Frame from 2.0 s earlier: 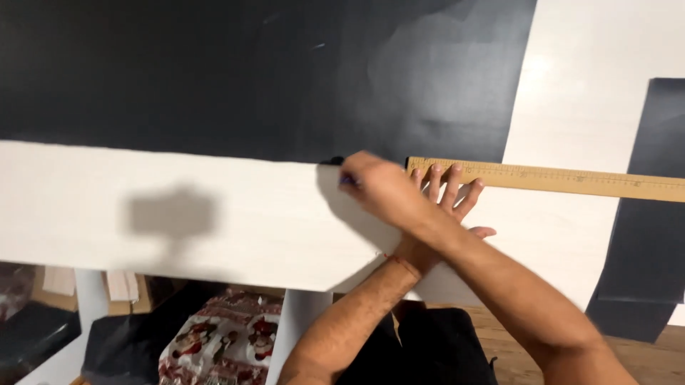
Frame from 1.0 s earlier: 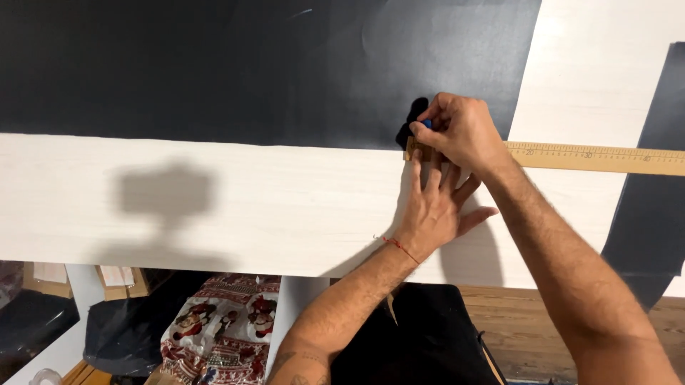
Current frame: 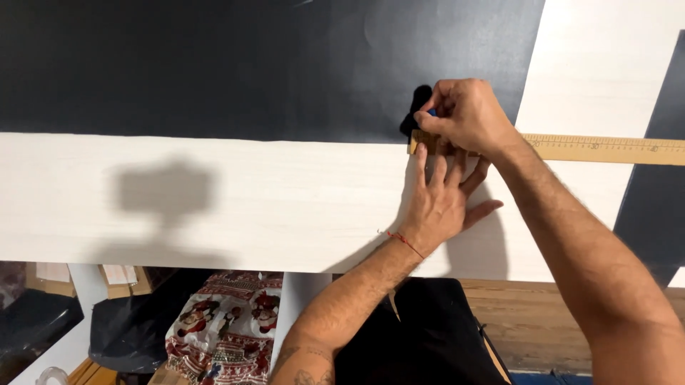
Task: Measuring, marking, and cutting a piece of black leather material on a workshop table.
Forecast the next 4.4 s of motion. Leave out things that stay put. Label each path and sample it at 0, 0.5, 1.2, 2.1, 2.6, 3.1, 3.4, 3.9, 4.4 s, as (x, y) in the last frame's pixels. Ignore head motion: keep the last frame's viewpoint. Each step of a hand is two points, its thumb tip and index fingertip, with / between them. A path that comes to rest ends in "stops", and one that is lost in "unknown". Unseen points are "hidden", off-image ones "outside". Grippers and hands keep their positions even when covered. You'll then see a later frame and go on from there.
long wooden ruler: (548, 148) (576, 148) (575, 168) (608, 54) (616, 56) (605, 52) (610, 54) (616, 54) (604, 52)
blue tailor's chalk: (431, 112) (492, 72) (620, 150) (667, 22) outside outside outside outside outside
left hand: (504, 204)/(489, 150) (507, 202)/(493, 151) (487, 164)/(501, 143) (536, 123)/(545, 52) (532, 131)/(549, 53) (546, 131)/(559, 49) (559, 131)/(557, 60) (565, 132)/(565, 55) (559, 129)/(560, 54)
right hand: (420, 113)/(426, 115) (484, 72)/(495, 70) (623, 149)/(632, 143) (663, 19)/(677, 15) outside outside outside outside/(477, 1) outside

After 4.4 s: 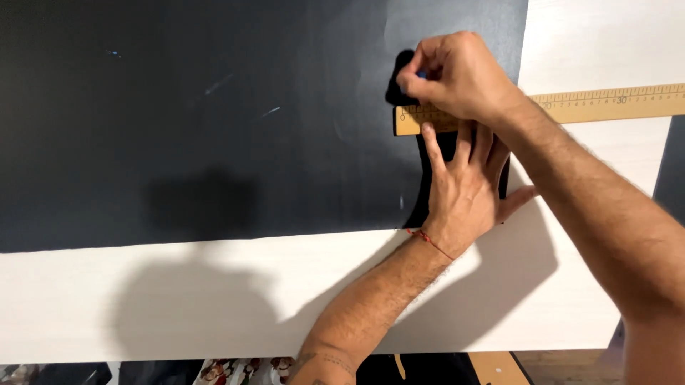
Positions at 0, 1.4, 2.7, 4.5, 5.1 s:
long wooden ruler: (551, 109) (538, 58) (506, 246) (499, 223) (492, 225)
blue tailor's chalk: (422, 75) outside (575, 216) hidden (684, 134)
left hand: (540, 188)/(508, 120) (534, 194)/(511, 147) (459, 351)/(419, 260) (443, 371)/(407, 271) (456, 356)/(401, 248)
right hand: (400, 85)/(407, 91) outside/(679, 18) (571, 210)/(569, 208) outside/(670, 186) outside/(661, 175)

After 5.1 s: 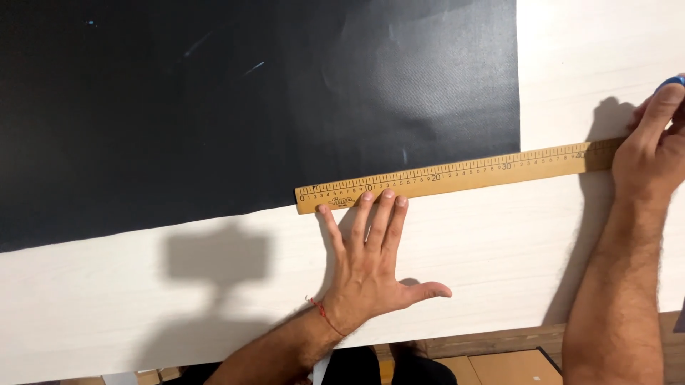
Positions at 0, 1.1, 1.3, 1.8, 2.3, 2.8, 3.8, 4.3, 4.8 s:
long wooden ruler: (487, 173) (454, 180) (472, 177) (474, 174) (470, 176) (472, 173) outside (626, 95) (511, 73)
blue tailor's chalk: (672, 82) (433, 108) (335, 156) (334, 166) (333, 160) (335, 167) (596, 140) (632, 48) (585, 24)
left hand: (455, 298)/(403, 197) (463, 291)/(416, 198) (466, 289)/(415, 193) (467, 274)/(421, 194) (467, 274)/(421, 195) (466, 273)/(419, 194) (454, 240)/(444, 206) (470, 203)/(455, 164) (484, 208)/(442, 117)
right hand: (674, 94)/(641, 123) (422, 112)/(424, 101) (334, 160)/(330, 153) (327, 169)/(326, 167) (324, 167)/(325, 163) (325, 169)/(326, 165) (607, 150)/(594, 141) (642, 62)/(624, 57) (592, 27)/(596, 13)

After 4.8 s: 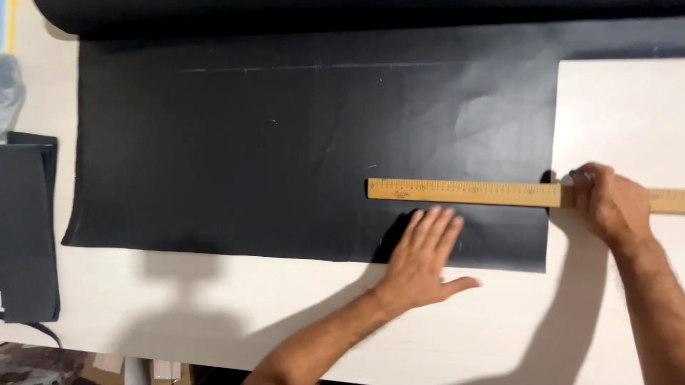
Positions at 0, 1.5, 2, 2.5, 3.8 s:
long wooden ruler: (524, 195) (531, 181) (523, 185) (537, 184) (506, 179)
blue tailor's chalk: (579, 173) (508, 276) (572, 170) (559, 181) (630, 177)
left hand: (479, 286)/(459, 218) (491, 230)/(462, 215) (483, 226)/(455, 195) (492, 247)/(466, 195) (492, 247)/(463, 182)
right hand: (584, 177)/(588, 168) (502, 267)/(498, 265) (572, 172)/(573, 170) (560, 183)/(564, 177) (630, 180)/(630, 170)

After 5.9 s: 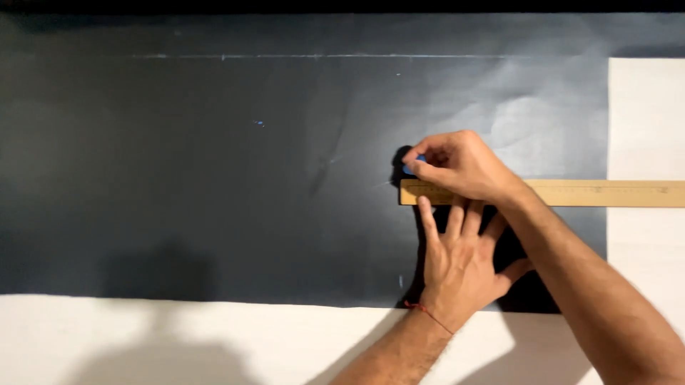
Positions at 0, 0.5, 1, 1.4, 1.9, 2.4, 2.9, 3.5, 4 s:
long wooden ruler: (548, 192) (546, 193) (546, 190) (556, 194) outside outside outside outside (451, 314)
blue tailor's chalk: (414, 165) (420, 161) (421, 156) (450, 123) (584, 260) outside outside outside outside
left hand: (537, 266)/(510, 210) (543, 262)/(510, 209) (540, 263)/(510, 206) (539, 269)/(513, 211) (528, 241)/(510, 209) outside/(536, 372) outside (445, 316)/(433, 220) (457, 272)/(460, 203)
right hand: (414, 168)/(409, 163) (414, 163)/(411, 158) (413, 164)/(410, 164) (448, 139)/(447, 126) unknown

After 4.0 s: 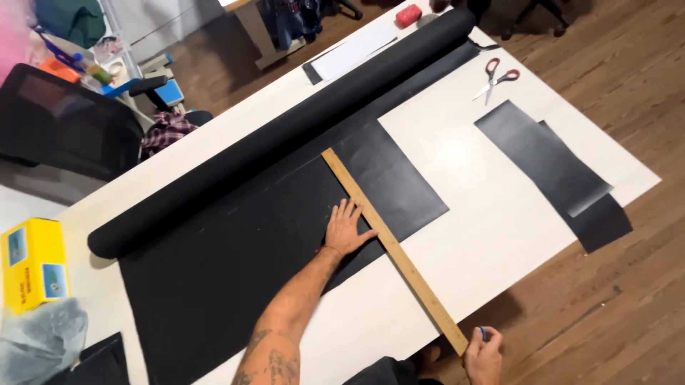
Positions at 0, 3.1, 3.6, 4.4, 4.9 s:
long wooden ruler: (396, 253) (416, 261) (411, 255) (381, 207) (383, 213)
blue tailor's chalk: (483, 334) hidden hidden (427, 238) (420, 213)
left hand: (378, 231)/(363, 205) (380, 210)/(357, 167) (378, 208)/(355, 166) (375, 204)/(349, 161) (377, 206)/(350, 161)

